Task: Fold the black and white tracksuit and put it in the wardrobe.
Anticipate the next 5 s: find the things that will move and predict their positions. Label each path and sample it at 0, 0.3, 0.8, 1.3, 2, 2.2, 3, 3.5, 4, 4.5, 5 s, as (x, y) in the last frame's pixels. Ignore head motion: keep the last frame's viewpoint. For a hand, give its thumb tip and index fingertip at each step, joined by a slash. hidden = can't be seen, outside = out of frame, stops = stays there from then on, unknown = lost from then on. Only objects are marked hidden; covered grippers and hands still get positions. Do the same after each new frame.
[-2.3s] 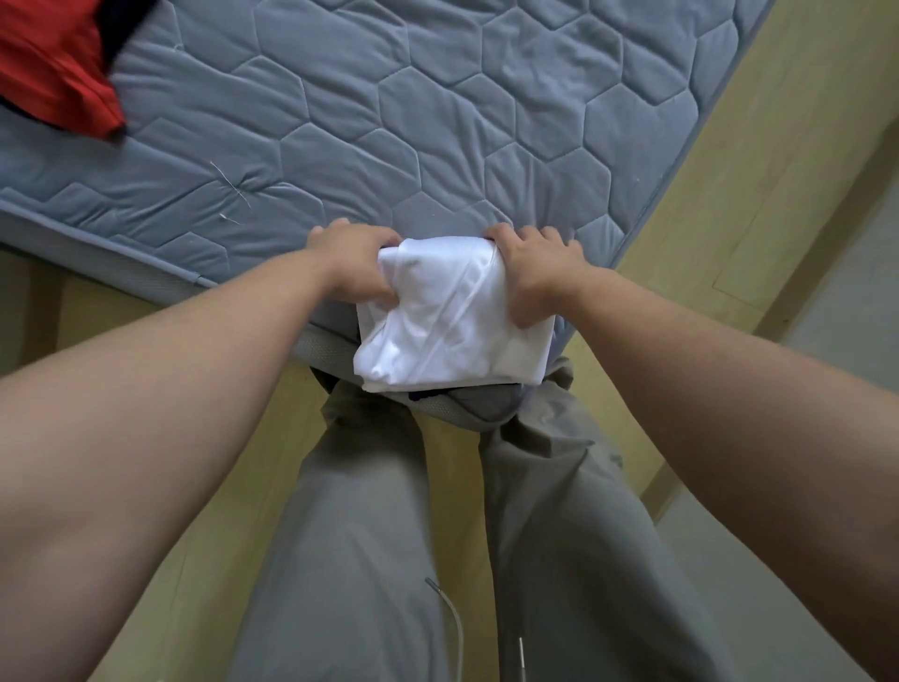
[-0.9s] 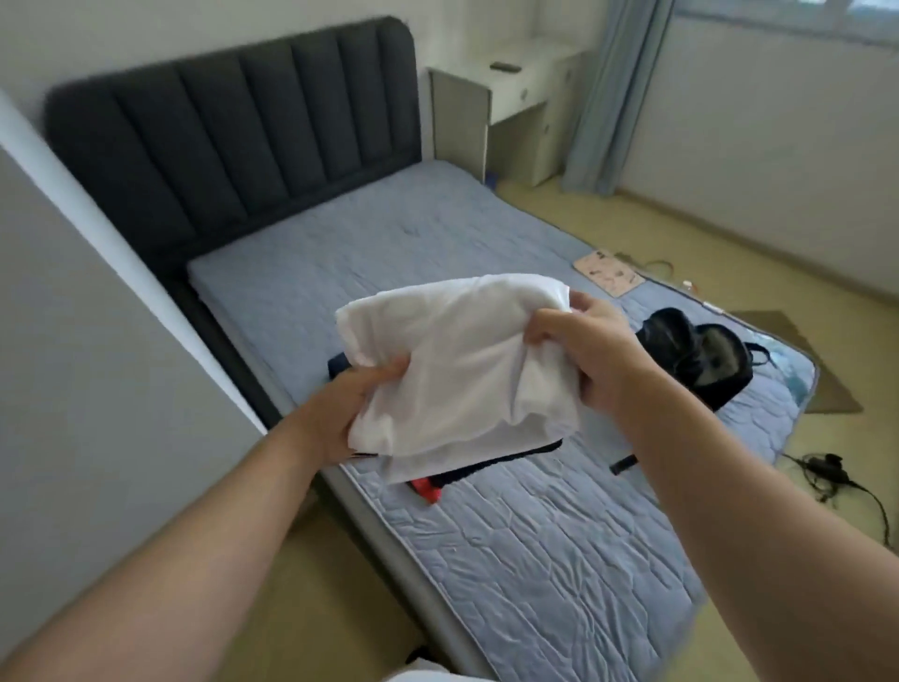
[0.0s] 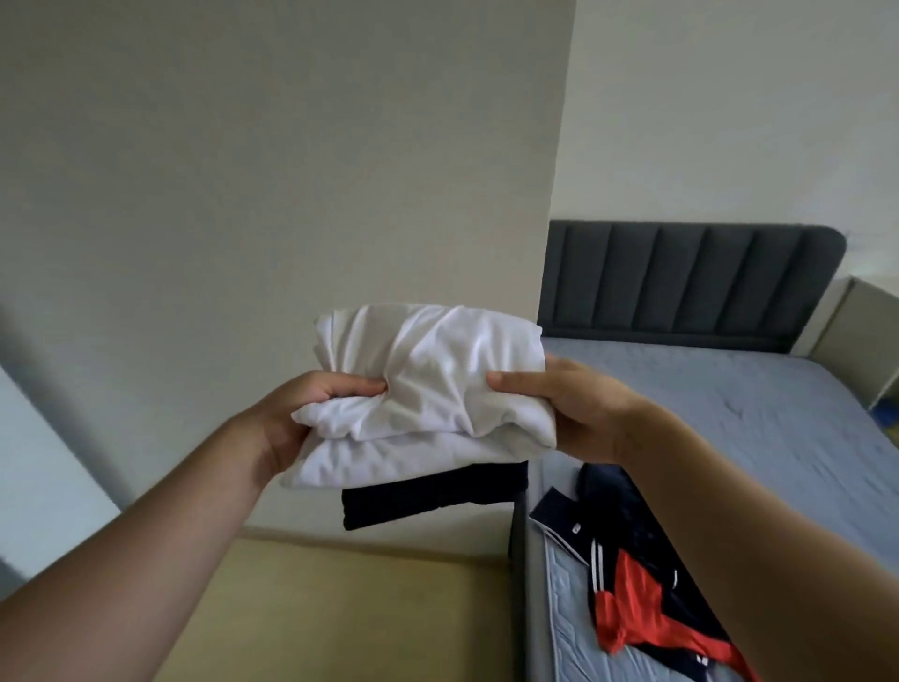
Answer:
folded black and white tracksuit: (426, 405) (179, 379) outside outside outside outside outside outside outside outside outside
left hand: (391, 395)/(403, 410) (154, 378)/(175, 387) outside outside outside outside outside outside outside outside outside
right hand: (483, 381)/(478, 369) (257, 365)/(277, 338) outside outside outside outside outside outside outside outside outside

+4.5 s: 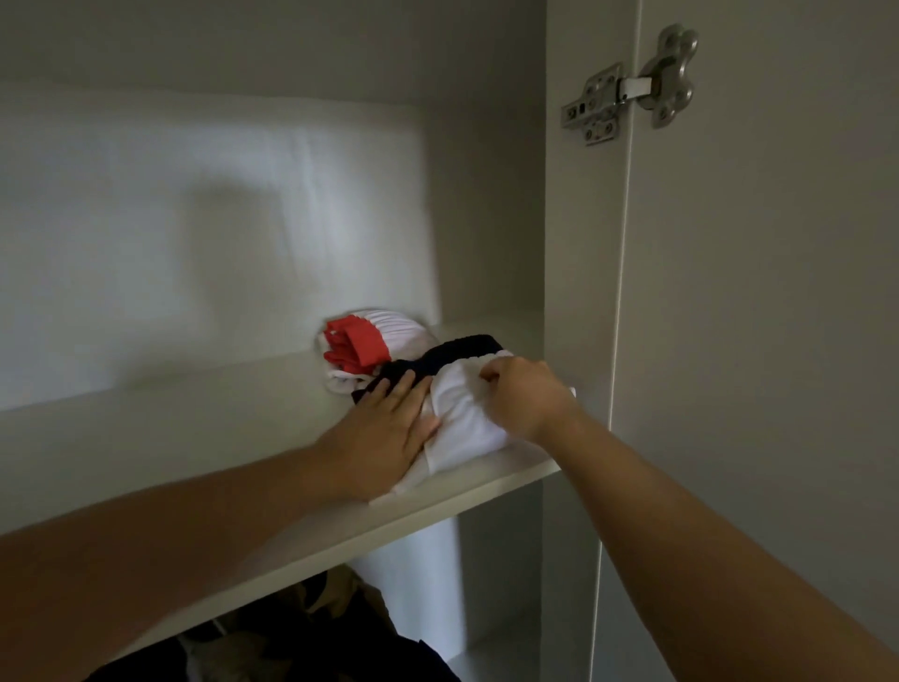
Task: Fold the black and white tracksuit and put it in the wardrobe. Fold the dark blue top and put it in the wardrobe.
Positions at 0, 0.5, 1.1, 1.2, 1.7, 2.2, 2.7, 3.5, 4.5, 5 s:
folded black and white tracksuit: (449, 411) (475, 408) (525, 538) (525, 538) hidden hidden hidden hidden hidden hidden
left hand: (418, 430)/(428, 396) (442, 414)/(451, 400) outside outside unknown
right hand: (503, 386)/(481, 374) (525, 346)/(513, 362) outside unknown

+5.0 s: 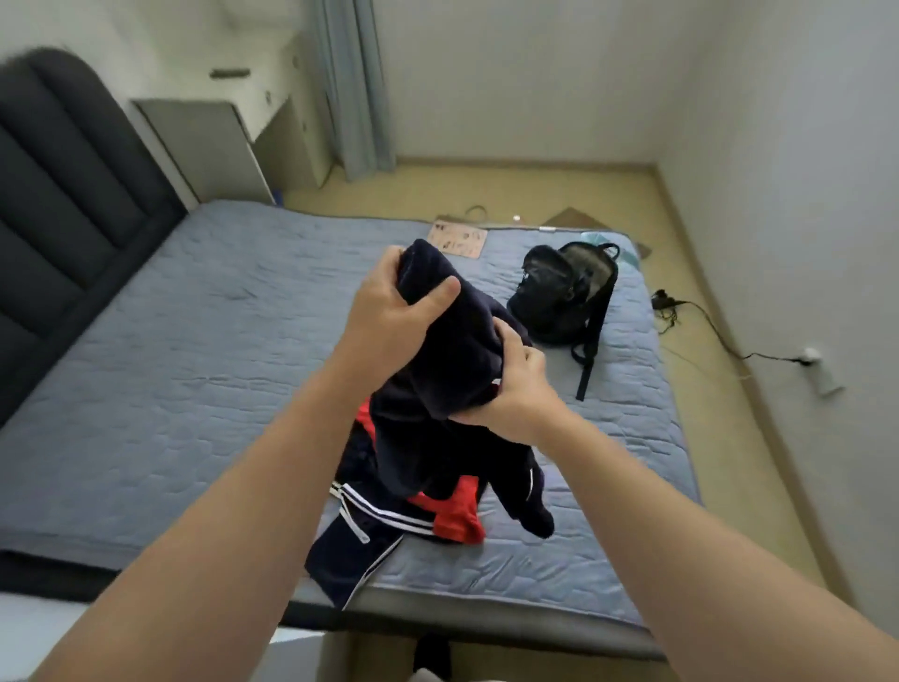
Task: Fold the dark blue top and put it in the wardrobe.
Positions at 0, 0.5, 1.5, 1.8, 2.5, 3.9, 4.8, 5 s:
dark blue velvet top: (449, 380) (572, 370) (689, 364) (689, 329) (706, 447) (653, 348) (638, 401) (620, 412)
left hand: (456, 283)/(433, 275) (617, 212)/(545, 112) (672, 55)/(688, 44) (681, 35)/(637, 62) (763, 384)/(708, 353) (522, 186)/(526, 163) (505, 211)/(494, 208) (513, 248)/(494, 235)
right hand: (439, 416)/(487, 320) (742, 165)/(735, 173) (882, 372)/outside (885, 280)/outside outside outside outside outside

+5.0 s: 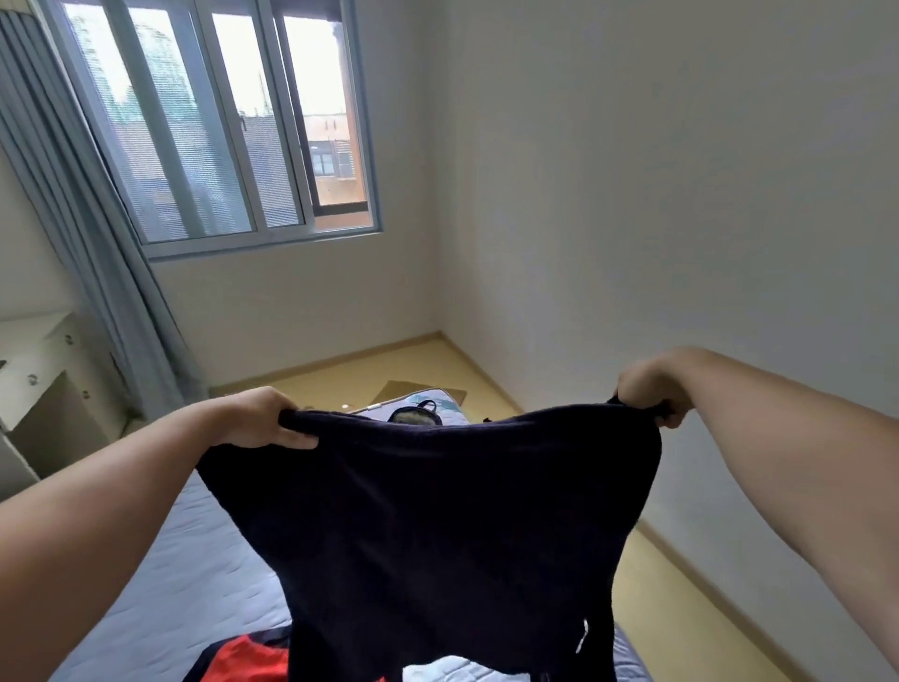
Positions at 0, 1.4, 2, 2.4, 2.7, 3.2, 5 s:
dark blue velvet top: (449, 537) (446, 315) (473, 563) (479, 616) (491, 633) (495, 660) (488, 559)
left hand: (315, 447)/(298, 442) (271, 319)/(276, 307) (382, 657)/(384, 622) outside outside outside (523, 547)/(526, 538)
right hand: (639, 410)/(635, 421) (556, 269)/(552, 267) (575, 551)/(572, 555) (609, 647)/(597, 649) (627, 671)/(621, 677) outside (512, 512)/(514, 516)

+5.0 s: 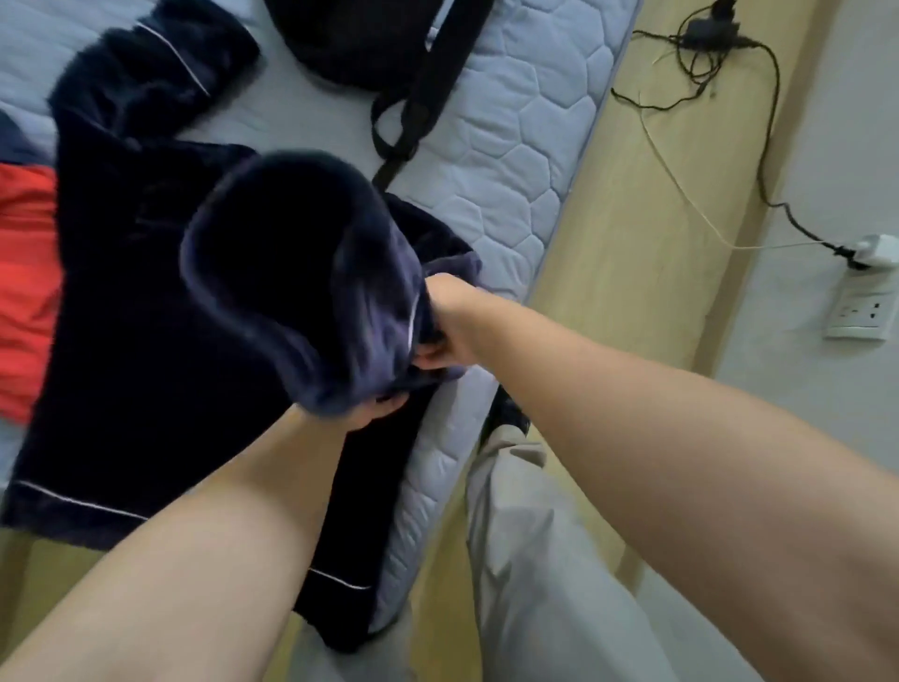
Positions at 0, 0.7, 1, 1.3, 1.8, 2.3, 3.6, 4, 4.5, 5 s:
dark blue velvet top: (232, 359) (257, 380) (264, 382) (238, 383) (236, 392) (237, 374) (253, 381) (241, 379) (250, 373) (221, 356)
left hand: (389, 360)/(406, 355) (220, 353)/(199, 310) (241, 358)/(247, 308) (160, 393)/(128, 370) (186, 440)/(137, 420) (411, 368)/(413, 381) (157, 400)/(109, 412) (92, 381)/(85, 392) (206, 366)/(181, 339) (228, 339)/(202, 282)
right hand: (400, 308)/(395, 320) (390, 398)/(380, 366) (403, 394)/(387, 379) (386, 392)/(368, 364) (368, 368)/(359, 339) (435, 266)/(422, 236) (336, 389)/(361, 361) (327, 350)/(351, 341) (311, 330)/(322, 314) (112, 173)/(135, 156)

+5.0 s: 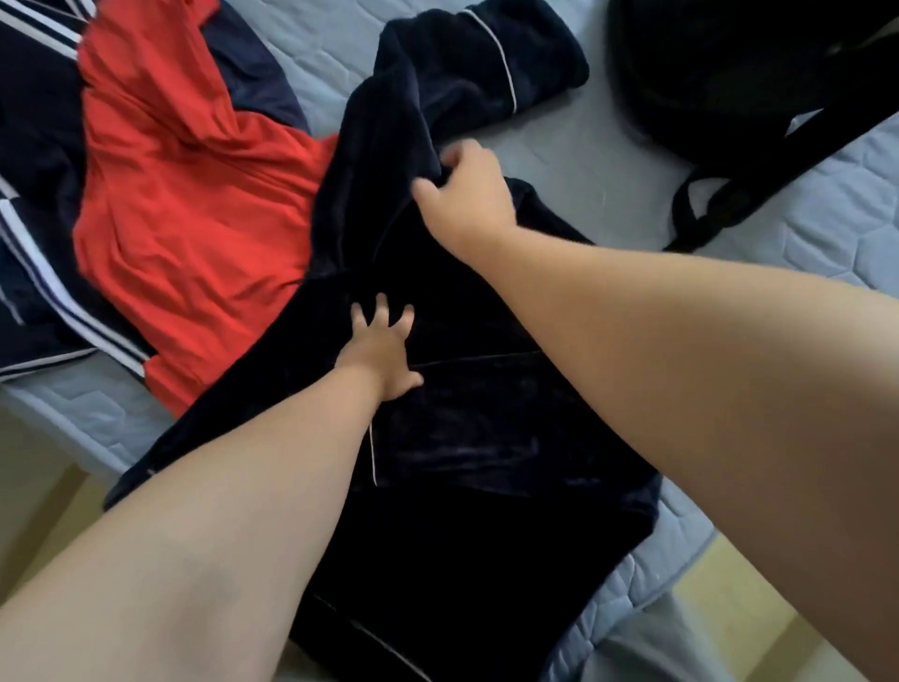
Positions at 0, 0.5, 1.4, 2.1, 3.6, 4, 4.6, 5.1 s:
dark blue velvet top: (428, 408) (411, 405) (434, 439) (430, 436) (465, 433) (474, 424) (486, 410) (479, 418)
left hand: (421, 379)/(409, 304) (374, 276)/(371, 279) (370, 318)/(359, 302) (419, 500)/(389, 498) (498, 234)/(464, 197) unknown
right hand: (419, 179)/(439, 163) (403, 218)/(400, 207) (523, 442)/(483, 450) (459, 559)/(484, 535) (631, 337)/(658, 319) unknown

